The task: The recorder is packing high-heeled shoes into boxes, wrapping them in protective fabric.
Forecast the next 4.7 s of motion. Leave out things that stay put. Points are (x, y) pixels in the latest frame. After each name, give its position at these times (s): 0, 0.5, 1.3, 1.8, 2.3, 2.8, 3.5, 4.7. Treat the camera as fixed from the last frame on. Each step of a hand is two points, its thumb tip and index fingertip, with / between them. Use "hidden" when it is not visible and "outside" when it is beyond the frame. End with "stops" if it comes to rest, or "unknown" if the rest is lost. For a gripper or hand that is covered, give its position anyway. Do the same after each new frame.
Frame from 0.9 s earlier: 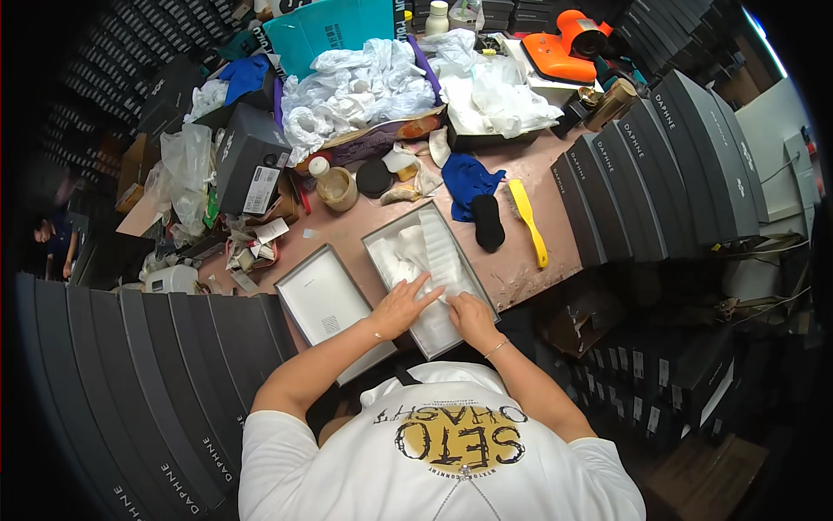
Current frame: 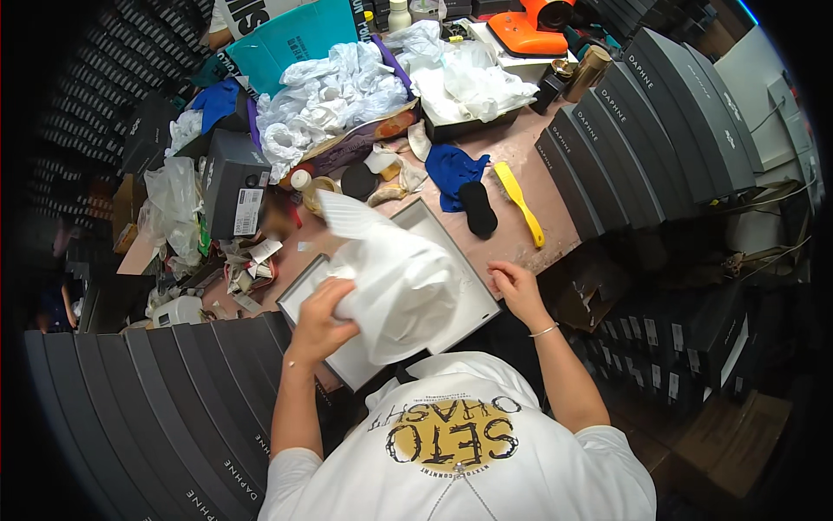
shoes wrapped in white fabric: (393, 284) (302, 338) (261, 390) (257, 388) (286, 383) (284, 423) (392, 324) (317, 330)
gray shoebox base with white interior: (439, 274) (439, 274) (436, 266) (440, 290) (446, 275) (454, 280) (432, 285) (430, 288)
small white paper tag: hidden (437, 290) hidden hidden hidden hidden (508, 300) (424, 267)
left hand: (356, 320)/(355, 285) (324, 360)/(308, 338) (327, 345)/(307, 323) (318, 346)/(295, 323) (326, 354)/(301, 332) (369, 348)/(355, 316) (453, 325)/(456, 301) (399, 315)/(363, 303)
right hand: (494, 275)/(488, 268) (449, 289)/(445, 276) (441, 310)/(443, 303) (479, 311)/(466, 296) (438, 336)/(438, 320) (439, 342)/(443, 329) (501, 271)/(503, 269) (432, 285)/(427, 271)

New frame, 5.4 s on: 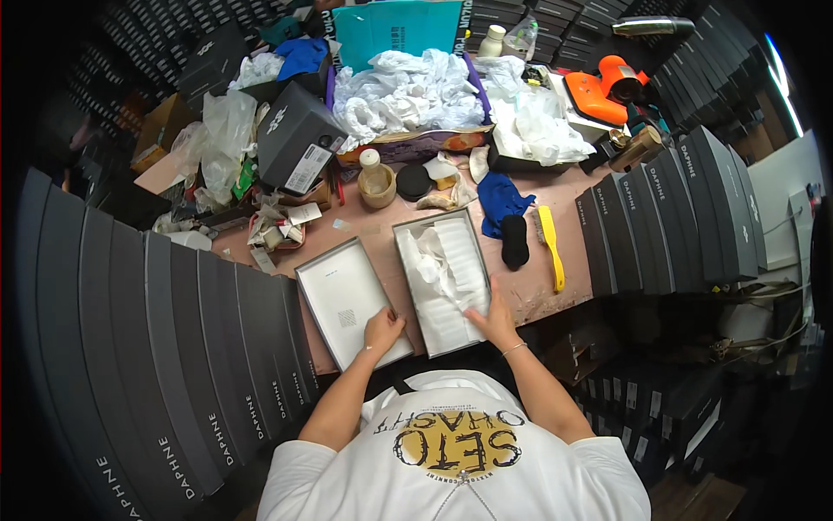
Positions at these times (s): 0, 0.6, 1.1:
gray shoebox base with white interior: (445, 283) (430, 275) (438, 356)
gray shoebox lid with white logo: (351, 306) (486, 282) (439, 295)
left hand: (402, 317)/(388, 315) (451, 320)/(429, 289) (400, 315)/(412, 310)
right hand: (470, 314)/(497, 276) (513, 270)/(511, 271) (487, 287)/(476, 284)

